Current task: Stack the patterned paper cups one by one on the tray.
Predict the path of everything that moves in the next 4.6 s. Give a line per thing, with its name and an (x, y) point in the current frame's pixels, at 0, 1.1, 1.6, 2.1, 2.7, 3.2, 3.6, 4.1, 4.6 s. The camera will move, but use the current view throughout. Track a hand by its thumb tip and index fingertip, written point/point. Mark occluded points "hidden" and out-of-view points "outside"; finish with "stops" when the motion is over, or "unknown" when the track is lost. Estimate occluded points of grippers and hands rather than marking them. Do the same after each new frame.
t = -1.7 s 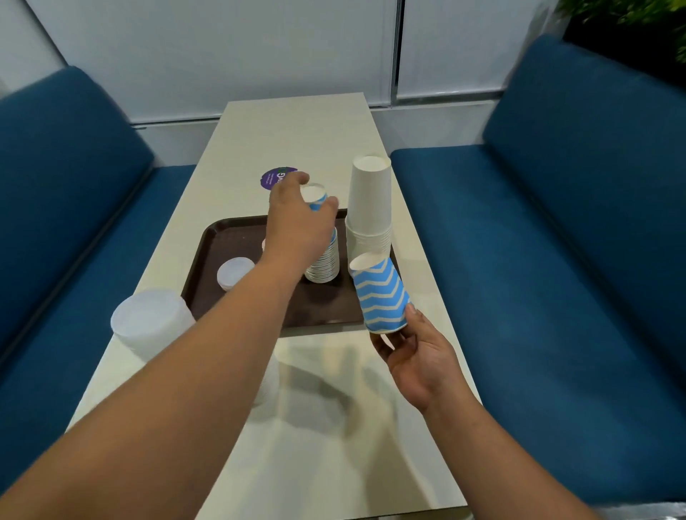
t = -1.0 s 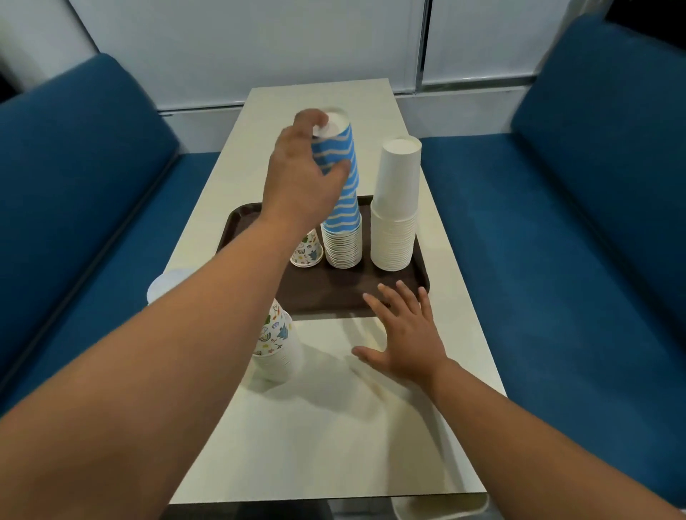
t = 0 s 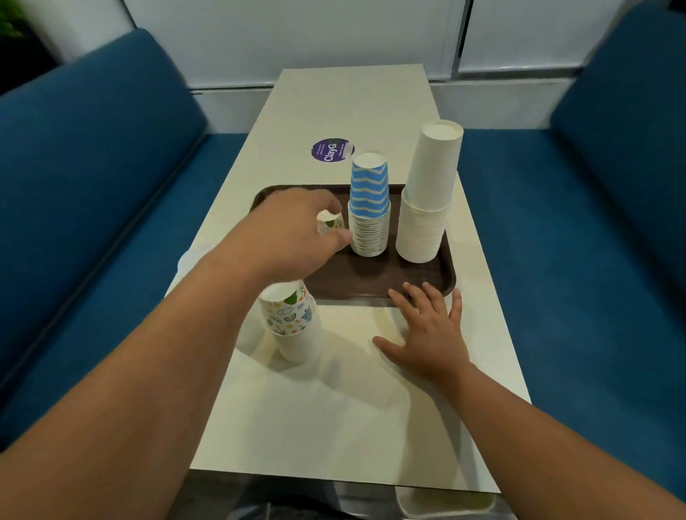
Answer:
stack of patterned paper cups: (292, 322) (424, 304) (422, 313) (420, 301) (408, 291) (411, 289) (417, 313) (409, 291) (406, 290)
patterned paper cup: (286, 307) (421, 270) (417, 258) (338, 193) (334, 217) (338, 222) (338, 222) (338, 222) hidden
patterned paper cup: hidden hidden hidden hidden hidden hidden (413, 273) (325, 181) (331, 219)
left hand: (352, 230)/(344, 206) (430, 291)/(423, 230) (421, 271)/(412, 214) (345, 199)/(312, 159) (338, 221)/(328, 198) (387, 237)/(376, 218) (426, 291)/(413, 232) (335, 185)/(318, 162) (336, 214)/(323, 196)
right hand: (375, 335)/(390, 287) (391, 327)/(412, 283) (395, 323)/(419, 278) (391, 332)/(419, 280) (392, 336)/(413, 285) (390, 330)/(412, 281) (390, 328)/(409, 282) (389, 332)/(410, 283) (388, 333)/(408, 288)

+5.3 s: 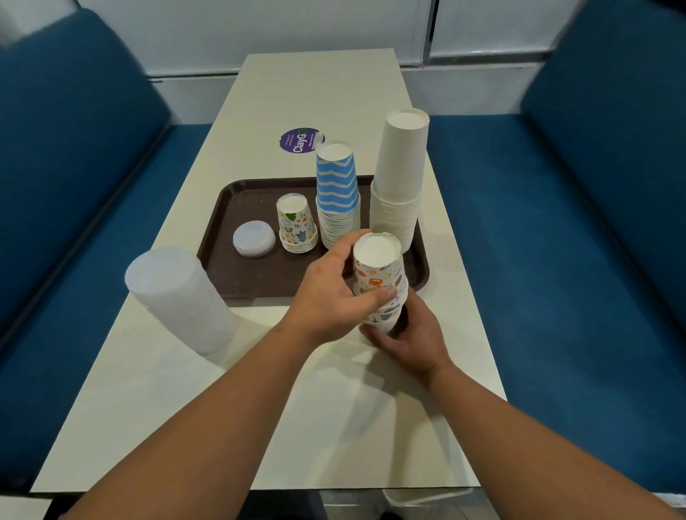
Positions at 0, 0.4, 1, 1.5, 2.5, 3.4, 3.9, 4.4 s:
stack of patterned paper cups: (384, 315) (377, 298) (376, 299) (380, 315) (375, 301) (382, 319) (375, 300) (375, 301)
patterned paper cup: (379, 269) (313, 185) (294, 207) (293, 214) hidden hidden hidden hidden
patterned paper cup: hidden hidden hidden (375, 285) (294, 197) (293, 214) hidden hidden
patterned paper cup: hidden hidden hidden hidden hidden (374, 283) (334, 212) (288, 179)
left hand: (391, 292)/(374, 234) (329, 200)/(286, 158) (310, 215)/(277, 185) (392, 304)/(373, 242) (304, 193)/(288, 183) (392, 306)/(373, 250) (350, 226)/(317, 185) (304, 182)/(269, 152)

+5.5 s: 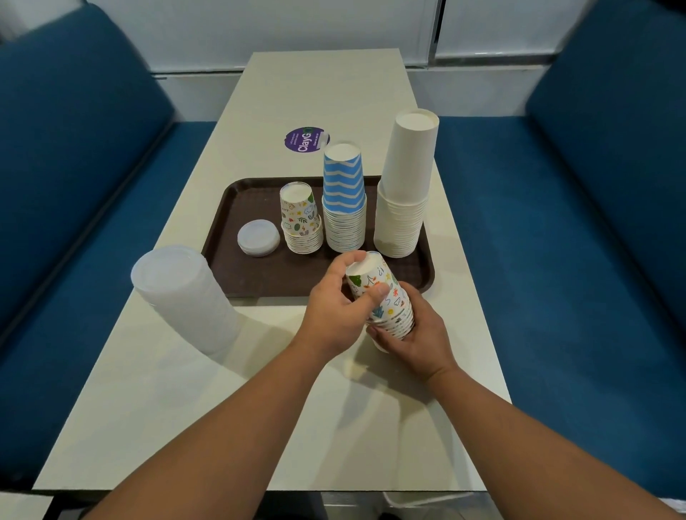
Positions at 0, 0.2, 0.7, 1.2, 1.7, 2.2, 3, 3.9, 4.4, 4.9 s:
stack of patterned paper cups: (393, 319) (394, 318) (383, 299) (381, 298) (394, 320) (385, 305) (383, 301) (391, 319) (380, 304) (380, 303)
patterned paper cup: (375, 284) (373, 281) (280, 173) (299, 203) (299, 203) (299, 203) hidden hidden hidden hidden
patterned paper cup: hidden hidden hidden hidden (376, 289) (343, 241) (298, 199) (298, 199) hidden hidden
patterned paper cup: hidden hidden hidden hidden hidden hidden hidden (370, 287) (311, 209) (298, 188)
left hand: (383, 283)/(369, 255) (380, 284)/(369, 255) (295, 172)/(266, 155) (312, 205)/(294, 191) (394, 316)/(357, 258) (367, 266)/(321, 220) (317, 205)/(264, 171) (379, 295)/(354, 259) (324, 212)/(286, 185) (312, 194)/(278, 160)

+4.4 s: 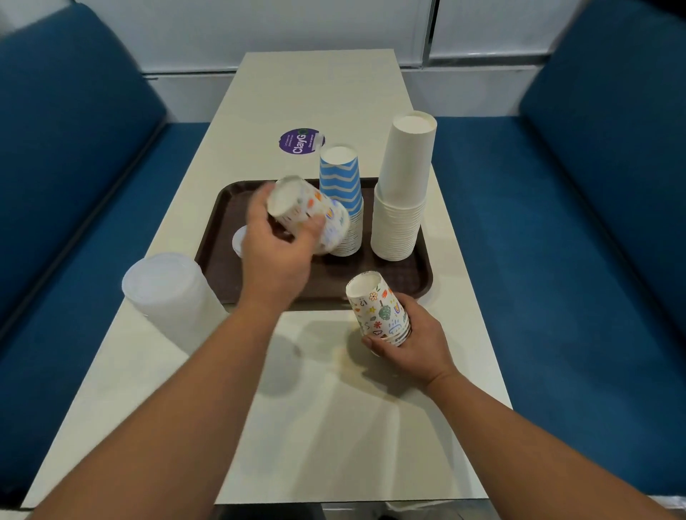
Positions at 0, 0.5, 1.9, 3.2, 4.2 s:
stack of patterned paper cups: (378, 310) (378, 308) (378, 310) (387, 330) (376, 314)
patterned paper cup: (308, 213) (293, 192) (301, 212) hidden hidden
patterned paper cup: hidden hidden (291, 171) (295, 199) hidden
patterned paper cup: hidden hidden hidden (366, 305) (292, 166)
left hand: (321, 217)/(282, 190) (307, 198)/(273, 163) (304, 172)/(282, 148) (372, 315)/(341, 276) (299, 178)/(283, 146)

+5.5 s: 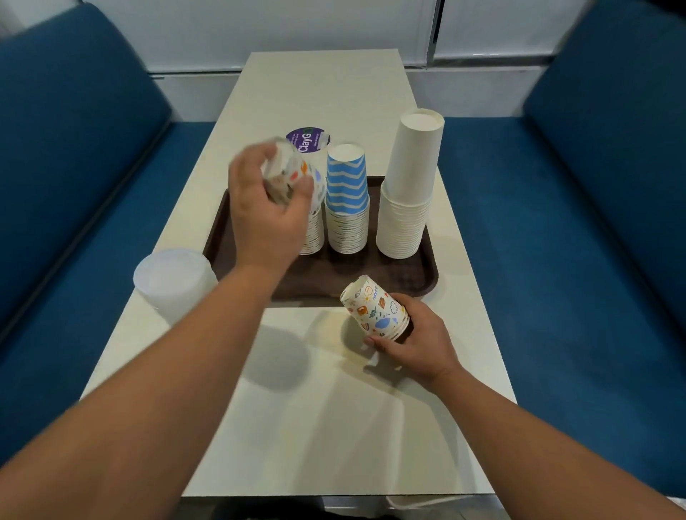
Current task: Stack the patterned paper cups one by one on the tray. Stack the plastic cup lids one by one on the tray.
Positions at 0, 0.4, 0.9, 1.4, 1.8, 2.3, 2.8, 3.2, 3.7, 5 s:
stack of patterned paper cups: (376, 310) (376, 309) (386, 322) (386, 323) hidden hidden hidden hidden hidden hidden
patterned paper cup: (293, 176) (302, 182) (301, 192) (301, 192) (301, 192) hidden hidden hidden hidden hidden
patterned paper cup: hidden hidden (370, 305) (362, 301) (282, 154) (299, 183) (300, 188) (300, 188) (300, 188) hidden
patterned paper cup: hidden hidden hidden hidden (372, 310) (371, 310) (371, 307) (370, 304) (283, 119) (295, 181)
left hand: (302, 178)/(271, 156) (311, 188)/(297, 163) (381, 311)/(339, 280) (368, 301)/(336, 280) (297, 165)/(267, 137) (315, 192)/(289, 162) (381, 312)/(357, 288) (379, 306)/(356, 281) (300, 126)/(268, 91) (213, 268)/(175, 211)
right hand: (365, 338)/(383, 299) (364, 338)/(383, 299) (366, 341)/(386, 294) (364, 338)/(380, 300) (364, 340)/(381, 299) (363, 339)/(382, 297) (364, 340)/(386, 292) (362, 342)/(384, 293) (350, 365)/(356, 323) (345, 404)/(347, 347)

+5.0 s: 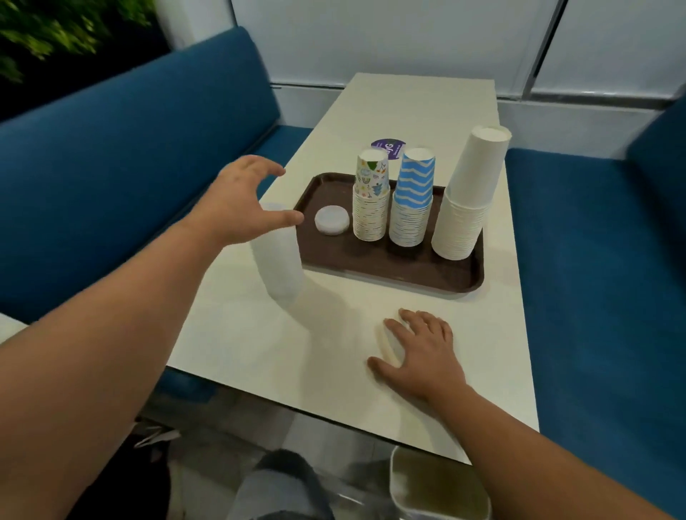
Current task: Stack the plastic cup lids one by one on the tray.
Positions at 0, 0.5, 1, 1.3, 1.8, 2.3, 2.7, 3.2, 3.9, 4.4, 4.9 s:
stack of plastic cup lids: (278, 255) (280, 260) (343, 272) (342, 264) (348, 264) stops
plastic cup lid: hidden hidden hidden hidden (353, 231) (349, 217) (320, 167) (331, 203) (318, 196) (303, 189) (303, 189)
plastic cup lid: hidden hidden hidden hidden hidden hidden hidden hidden hidden (348, 232) (330, 195)
left hand: (300, 215)/(283, 171) (297, 251)/(306, 211) (365, 266)/(384, 223) (360, 263)/(381, 194) (356, 255)/(380, 205) (351, 245)/(378, 194) (326, 189)/(340, 143) (333, 220)/(341, 189) (340, 216)/(333, 203) (346, 255)/(369, 209) (336, 211)/(332, 190)
right hand: (373, 356)/(385, 318) (372, 345)/(388, 319) (355, 332)/(389, 313) (357, 333)/(388, 313) (363, 332)/(390, 312) (362, 331)/(387, 314) (326, 318)/(378, 287) (321, 294)/(362, 265) stops

